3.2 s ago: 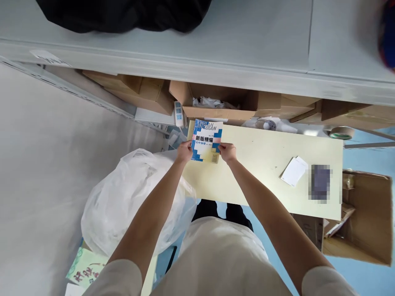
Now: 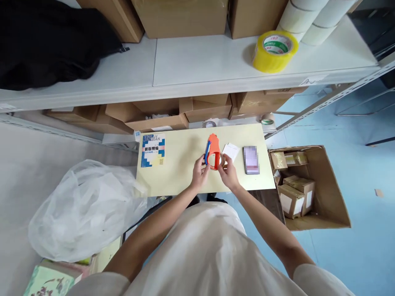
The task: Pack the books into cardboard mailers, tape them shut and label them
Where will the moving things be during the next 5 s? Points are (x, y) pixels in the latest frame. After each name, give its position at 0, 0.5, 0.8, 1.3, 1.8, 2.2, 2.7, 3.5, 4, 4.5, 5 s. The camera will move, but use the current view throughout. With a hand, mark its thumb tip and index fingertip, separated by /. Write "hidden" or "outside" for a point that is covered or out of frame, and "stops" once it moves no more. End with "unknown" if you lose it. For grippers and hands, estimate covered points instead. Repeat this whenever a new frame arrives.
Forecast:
orange and blue tape dispenser: (213, 152) (217, 167) (221, 165) (217, 158) (220, 167) stops
white foam wrapping sheet: hidden hidden hidden hidden hidden hidden outside hidden (5, 261) (136, 190) (165, 180)
left hand: (210, 164)/(206, 154) (213, 176)/(211, 168) (213, 176)/(209, 168) (166, 194)/(167, 186) (101, 204)/(103, 193) (97, 209)/(97, 192) (40, 219)/(2, 215) outside outside/(10, 193) (99, 178)/(111, 172) (135, 169)/(140, 161)
right hand: (219, 166)/(223, 154) (222, 178)/(225, 168) (223, 176)/(229, 168) (202, 171)/(202, 158) (115, 202)/(113, 193) (107, 202)/(111, 198) (21, 221)/(34, 218) unknown

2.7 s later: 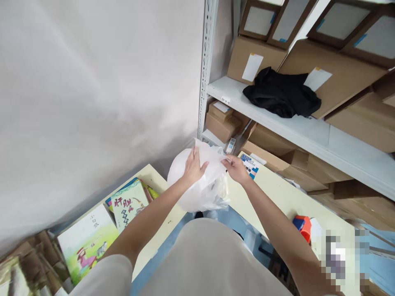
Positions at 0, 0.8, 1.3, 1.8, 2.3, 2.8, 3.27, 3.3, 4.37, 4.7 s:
blue and white book: (249, 166) (249, 166) (249, 166) (249, 166) (249, 166) (249, 166) (249, 166) (248, 168) (269, 174) (271, 213)
white foam wrapping sheet: (209, 163) (288, 152) (284, 196) (272, 198) (266, 203) (254, 199) (256, 195) stops
left hand: (207, 165)/(197, 147) (228, 152)/(226, 154) (245, 162)/(248, 151) (239, 166)/(242, 168) (242, 174)/(244, 171) (246, 210)/(246, 196) (250, 184)/(245, 173) (248, 179)/(244, 171) (254, 171)/(256, 168) (256, 207)/(259, 205)
right hand: (220, 163)/(219, 165) (374, 142)/(368, 130) (362, 236)/(370, 243) (299, 236)/(295, 231) (282, 242)/(283, 234) (267, 226)/(271, 213) (265, 200)/(264, 195) (263, 196)/(262, 192) (281, 188)/(279, 187) (283, 229)/(279, 227)

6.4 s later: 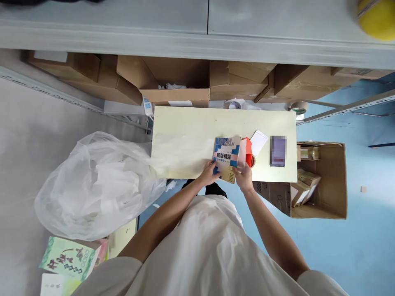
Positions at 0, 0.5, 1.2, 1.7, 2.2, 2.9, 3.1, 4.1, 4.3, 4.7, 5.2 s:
blue and white book: (226, 158) (209, 152) (206, 153) (209, 157) (209, 159) (193, 160) (194, 160) (171, 125) stops
white foam wrapping sheet: (196, 156) (195, 150) (195, 154) (200, 156) (201, 155) (193, 161) (193, 161) (170, 127) stops
left hand: (219, 174)/(219, 163) (203, 154)/(209, 156) (200, 161)/(196, 157) (200, 159)/(199, 159) (208, 158)/(212, 160) (180, 163)/(178, 161) (187, 172)/(184, 167) (163, 141)/(162, 134) (163, 143)/(161, 135) (165, 159)/(168, 157) unknown
right hand: (233, 167)/(235, 162) (214, 164)/(208, 155) (207, 162)/(204, 158) (219, 164)/(220, 159) (208, 171)/(210, 161) (200, 173)/(201, 163) (208, 172)/(210, 163) (182, 145)/(187, 135) (184, 147)/(188, 138) (191, 170)/(195, 163) (185, 182)/(186, 176)

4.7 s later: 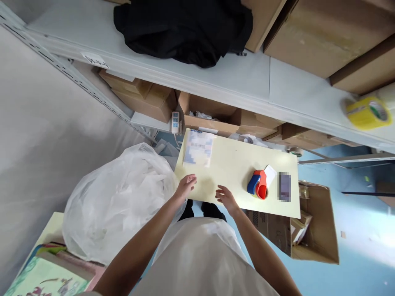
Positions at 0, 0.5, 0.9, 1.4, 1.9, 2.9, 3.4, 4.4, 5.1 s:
brown cardboard mailer box: hidden outside outside outside outside outside outside outside (203, 229)
right hand: (216, 193)/(217, 186) (212, 204)/(210, 198) (182, 244)/(180, 232) outside outside unknown

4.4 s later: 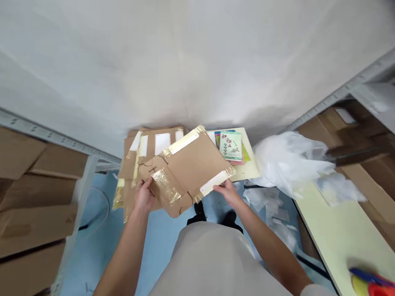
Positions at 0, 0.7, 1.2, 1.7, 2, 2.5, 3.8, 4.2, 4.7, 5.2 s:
brown cardboard mailer box: (187, 170) (340, 231) (386, 246) (387, 236) (390, 244) (394, 245) (385, 246) (386, 251) (378, 246) (375, 246)
left hand: (153, 177)/(151, 175) (350, 206)/(337, 196) (390, 212)/(372, 202) unknown
right hand: (215, 185)/(216, 175) outside outside outside outside outside outside outside (392, 276)/(393, 270) outside

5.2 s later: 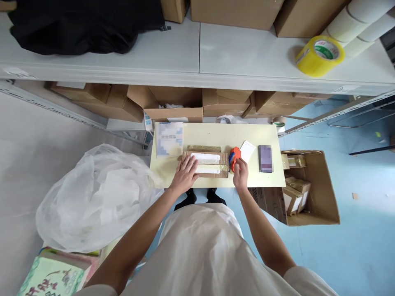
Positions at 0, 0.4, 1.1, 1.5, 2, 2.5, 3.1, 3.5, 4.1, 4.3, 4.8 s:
orange and blue tape dispenser: (235, 159) (236, 157) (247, 149) (217, 170) (218, 169) (221, 170) (227, 169) (224, 172) (223, 170) (222, 170) (228, 171)
brown cardboard mailer box: (206, 163) (204, 164) (202, 173) (201, 178) (200, 178) (200, 178) (200, 178) (200, 178) (201, 174) (201, 173) (205, 172)
left hand: (199, 176)/(199, 161) (198, 179)/(201, 163) (194, 182)/(199, 171) (193, 179)/(196, 167) (198, 165)/(200, 167) (210, 169)/(209, 170) (180, 167)/(180, 170) (174, 171)/(175, 173) unknown
right hand: (235, 165)/(232, 161) (230, 163)/(231, 166) (250, 157)/(248, 162) (216, 162)/(227, 169) (221, 164)/(231, 171) (225, 165)/(234, 173) (228, 166)/(237, 175) (224, 169)/(232, 173) (224, 167)/(232, 171) (224, 167)/(232, 171) (231, 164)/(239, 172)

